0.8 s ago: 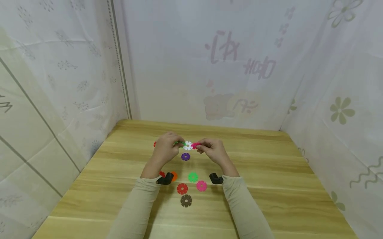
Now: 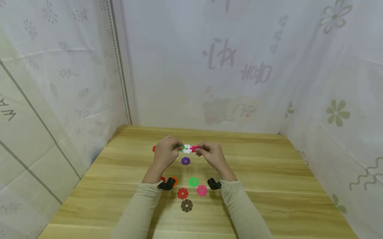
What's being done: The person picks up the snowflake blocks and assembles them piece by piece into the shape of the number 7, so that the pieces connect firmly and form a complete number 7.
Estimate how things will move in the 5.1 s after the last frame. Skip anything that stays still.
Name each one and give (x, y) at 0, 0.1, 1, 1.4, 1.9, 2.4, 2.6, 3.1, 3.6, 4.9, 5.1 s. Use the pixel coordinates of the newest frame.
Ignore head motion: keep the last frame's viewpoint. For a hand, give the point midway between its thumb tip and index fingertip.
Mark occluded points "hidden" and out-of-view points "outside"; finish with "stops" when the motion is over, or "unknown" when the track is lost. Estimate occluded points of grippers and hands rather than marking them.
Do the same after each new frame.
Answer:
multicolored snowflake block assembly: (181, 147) (182, 147) (183, 146) (182, 146) (182, 159) (180, 156) (175, 151) (175, 150) (176, 150) (179, 148) (180, 148)
purple snowflake block: (186, 161) (186, 161) (186, 161) (186, 161) (186, 161) (186, 161) (186, 161) (184, 159) (189, 142) (191, 136) (191, 136)
left hand: (177, 147) (177, 147) (181, 146) (183, 148) (183, 149) (180, 144) (173, 138) (171, 137) (172, 137) (176, 134) (177, 135)
right hand: (190, 150) (190, 150) (192, 147) (193, 145) (192, 145) (184, 137) (180, 145) (179, 160) (185, 143) (187, 138) (187, 138)

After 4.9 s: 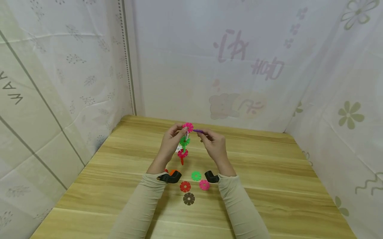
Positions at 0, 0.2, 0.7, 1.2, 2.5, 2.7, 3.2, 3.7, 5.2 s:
multicolored snowflake block assembly: (185, 142) (186, 143) (188, 146) (189, 146) (190, 150) (191, 148) (183, 143) stops
purple snowflake block: (199, 131) (199, 131) (197, 134) (198, 135) (199, 136) (199, 134) (192, 129) stops
white snowflake block: (179, 149) (179, 149) (179, 149) (179, 149) (179, 149) (179, 149) (179, 149) (179, 149) (204, 134)
left hand: (183, 128) (184, 129) (184, 132) (184, 134) (185, 137) (185, 136) (177, 131) stops
right hand: (193, 133) (194, 133) (195, 135) (195, 135) (196, 136) (196, 135) (189, 135) (172, 149) (198, 136)

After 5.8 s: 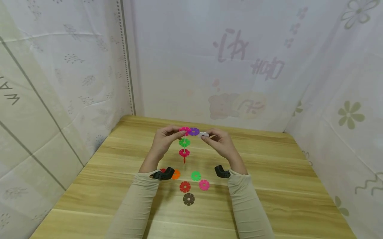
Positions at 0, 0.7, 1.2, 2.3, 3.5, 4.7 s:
multicolored snowflake block assembly: (184, 142) (186, 143) (186, 143) (185, 143) (177, 135) (176, 137)
purple snowflake block: (194, 131) (195, 132) (194, 133) (193, 133) (184, 126) (183, 126)
white snowflake block: (204, 135) (205, 131) (203, 131) (202, 132) (192, 124) (192, 124)
left hand: (179, 133) (180, 133) (180, 133) (179, 134) (170, 128) (169, 127)
right hand: (198, 139) (200, 134) (200, 133) (198, 133) (183, 151) (172, 176)

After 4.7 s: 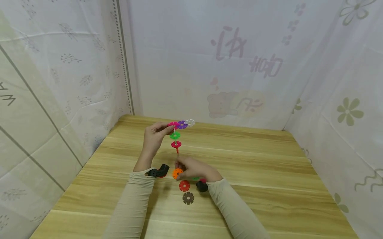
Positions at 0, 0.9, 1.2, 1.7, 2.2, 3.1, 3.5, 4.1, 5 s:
multicolored snowflake block assembly: (175, 136) (175, 136) (178, 138) (180, 141) (181, 140) (182, 139) (181, 135) (182, 140) hidden
purple snowflake block: (182, 125) (182, 124) (185, 126) (189, 130) (189, 131) (188, 130) (187, 131) hidden hidden
white snowflake block: (190, 123) (190, 122) (194, 125) (197, 130) (197, 130) (196, 129) (193, 130) (190, 132) (190, 132)
orange snowflake block: (178, 174) (191, 151) (203, 136) (208, 132) (207, 131) (206, 131) (202, 132) (199, 133) (196, 134)
left hand: (168, 126) (168, 126) (171, 128) (175, 131) (175, 131) (178, 129) (183, 131) stops
right hand: (171, 175) (186, 153) (198, 139) (203, 134) (202, 132) (200, 133) (197, 134) (194, 134) (190, 135)

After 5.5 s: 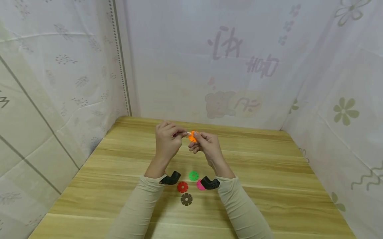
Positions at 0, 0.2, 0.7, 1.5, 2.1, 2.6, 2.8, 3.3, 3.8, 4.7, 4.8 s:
multicolored snowflake block assembly: hidden hidden hidden (171, 139) (172, 141) (171, 143) (170, 144) (170, 144) (171, 145) (171, 153) (171, 153)
red snowflake block: (160, 171) (160, 171) (160, 171) (176, 170) (185, 170) (199, 163) (200, 159) (200, 143) (200, 137) stops
right hand: (188, 136) (187, 136) (187, 136) (159, 173) (181, 175) (191, 166) (192, 164) (195, 144) (195, 141) (192, 139) (192, 139)

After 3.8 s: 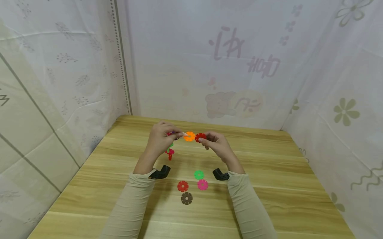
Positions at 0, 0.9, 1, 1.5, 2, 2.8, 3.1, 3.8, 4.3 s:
multicolored snowflake block assembly: (171, 145) (171, 153) (171, 153) (168, 157) (166, 155) (165, 151) stops
red snowflake block: (200, 137) (199, 136) (199, 136) (198, 135) (198, 134) (193, 134) stops
green snowflake block: (199, 175) (199, 175) (199, 175) (199, 175) (199, 175) (197, 173) (199, 166) (203, 148) (204, 141)
right hand: (195, 141) (193, 138) (192, 138) (192, 138) (191, 138) (192, 175) (192, 169) (197, 148) (201, 140)

